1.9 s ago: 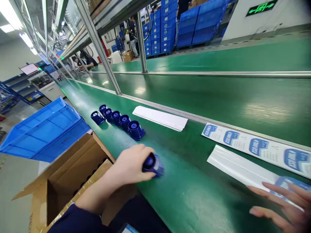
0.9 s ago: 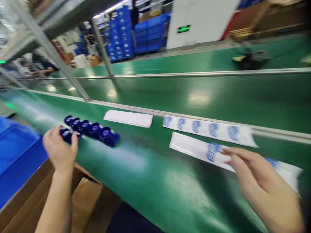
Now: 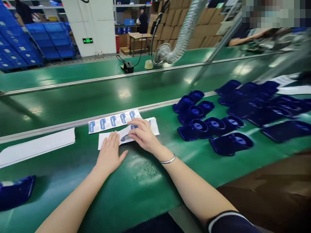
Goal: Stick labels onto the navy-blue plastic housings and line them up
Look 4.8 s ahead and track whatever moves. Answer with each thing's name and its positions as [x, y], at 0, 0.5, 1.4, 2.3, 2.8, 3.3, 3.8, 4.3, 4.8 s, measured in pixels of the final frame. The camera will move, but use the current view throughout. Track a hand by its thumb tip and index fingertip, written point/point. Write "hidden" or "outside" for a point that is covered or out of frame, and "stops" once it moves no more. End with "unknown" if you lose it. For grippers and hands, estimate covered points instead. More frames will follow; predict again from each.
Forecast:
navy-blue plastic housing: [193, 131] [190, 130] [110, 149] [114, 156] [116, 155] stops
blue and white product label: [127, 135] [196, 107] [132, 148] [135, 153] [132, 156] stops
left hand: [127, 150]/[121, 135] [127, 147]/[120, 132] [111, 147]/[117, 140] [115, 154]/[114, 143] [118, 156]/[115, 141] [117, 155]/[115, 141] [118, 155]/[116, 142] [118, 155]/[116, 141] [123, 161]/[118, 144]
right hand: [131, 134]/[130, 135] [184, 125]/[201, 109] [126, 166]/[131, 151] [127, 153]/[133, 151] [124, 158]/[131, 155] stops

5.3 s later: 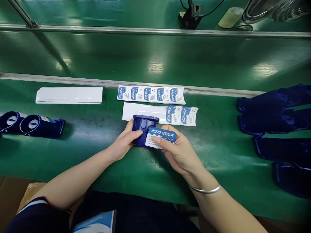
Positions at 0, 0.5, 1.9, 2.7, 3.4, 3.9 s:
left hand: [143, 128]/[142, 115] [145, 130]/[144, 117] [146, 132]/[143, 116] [147, 134]/[144, 116] [151, 141]/[146, 118] [150, 141]/[145, 118]

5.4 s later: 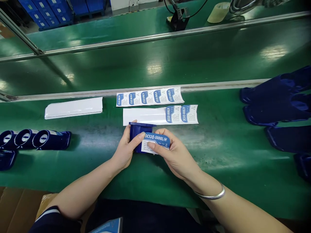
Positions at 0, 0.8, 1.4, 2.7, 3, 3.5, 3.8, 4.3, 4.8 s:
navy-blue plastic housing: [142, 137] [137, 131] [142, 137] [154, 145] [154, 142] [147, 136] [136, 128] [136, 130] [140, 130]
blue and white product label: [155, 143] [151, 136] [152, 144] [151, 147] [152, 144] [147, 141] [142, 134] [146, 135] [149, 137]
left hand: [143, 131]/[138, 121] [143, 136]/[139, 122] [147, 146]/[147, 133] [144, 133]/[163, 147] [149, 137]/[158, 142] [139, 135]/[150, 132] [139, 139]/[136, 121] [143, 145]/[136, 120] [146, 143]/[141, 123]
right hand: [150, 142]/[155, 140] [161, 133]/[163, 134] [163, 136]/[174, 152] [167, 130]/[153, 122] [163, 129]/[157, 121] [174, 122]/[159, 117] [162, 129]/[152, 125] [162, 131]/[153, 131] [161, 130]/[161, 137]

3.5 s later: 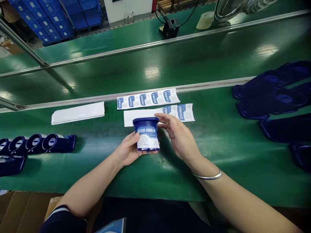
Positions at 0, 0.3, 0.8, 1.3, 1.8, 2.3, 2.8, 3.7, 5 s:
navy-blue plastic housing: [147, 134] [137, 127] [136, 129] [141, 129] [142, 131] [143, 133] [143, 132] [140, 131] [149, 135]
blue and white product label: [148, 138] [142, 132] [146, 133] [149, 134] [149, 136] [148, 136] [148, 136] [154, 133] [161, 146]
left hand: [139, 133]/[150, 131] [140, 137]/[136, 121] [143, 142]/[137, 120] [147, 140]/[141, 122] [146, 137]/[141, 124] [144, 133]/[143, 125] [144, 132]/[144, 127] [151, 137]/[141, 121] [157, 146]/[146, 129]
right hand: [170, 119]/[157, 116] [160, 127]/[151, 124] [160, 127]/[152, 128] [159, 127]/[160, 134] [157, 127]/[158, 131] [153, 132]/[155, 135] [154, 129]/[163, 141] [163, 131]/[167, 140] [159, 140]/[159, 143]

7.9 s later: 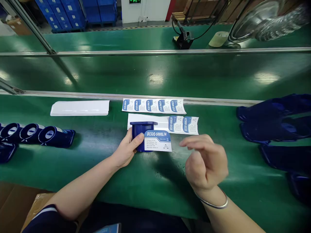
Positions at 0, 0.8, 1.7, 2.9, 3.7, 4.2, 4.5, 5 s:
navy-blue plastic housing: [143, 137] [146, 139] [150, 144] [161, 146] [158, 144] [155, 157] [154, 153] [157, 149]
blue and white product label: [157, 140] [158, 146] [150, 147] [158, 148] [154, 145] [149, 160] [149, 157] [152, 151]
left hand: [143, 132]/[144, 124] [150, 144]/[147, 131] [143, 134]/[161, 141] [163, 171]/[161, 136] [162, 157]/[157, 138] [153, 141]/[156, 144] [156, 143]/[157, 143] [163, 164]/[155, 138]
right hand: [186, 151]/[182, 146] [170, 140]/[176, 155] [177, 137]/[168, 132] [174, 136]/[169, 127] [172, 137]/[165, 129] [168, 168]/[165, 139] [166, 159]/[163, 136] [168, 148]/[164, 132]

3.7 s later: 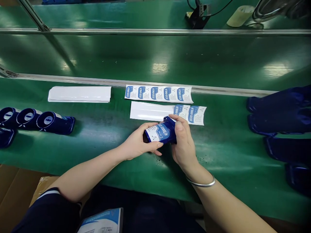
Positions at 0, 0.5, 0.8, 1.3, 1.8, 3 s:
navy-blue plastic housing: [161, 132] [158, 145] [158, 141] [161, 137] [153, 141] [157, 133]
blue and white product label: [157, 133] [152, 147] [152, 144] [155, 138] [148, 144] [151, 133]
left hand: [165, 145]/[160, 126] [157, 129]/[158, 132] [160, 130]/[160, 131] [165, 151]/[159, 127] [158, 129]/[157, 130] [166, 142]/[152, 119]
right hand: [177, 125]/[169, 117] [173, 155]/[171, 127] [170, 147]/[169, 123] [173, 136]/[169, 120] [161, 148]/[161, 127] [169, 131]/[165, 119]

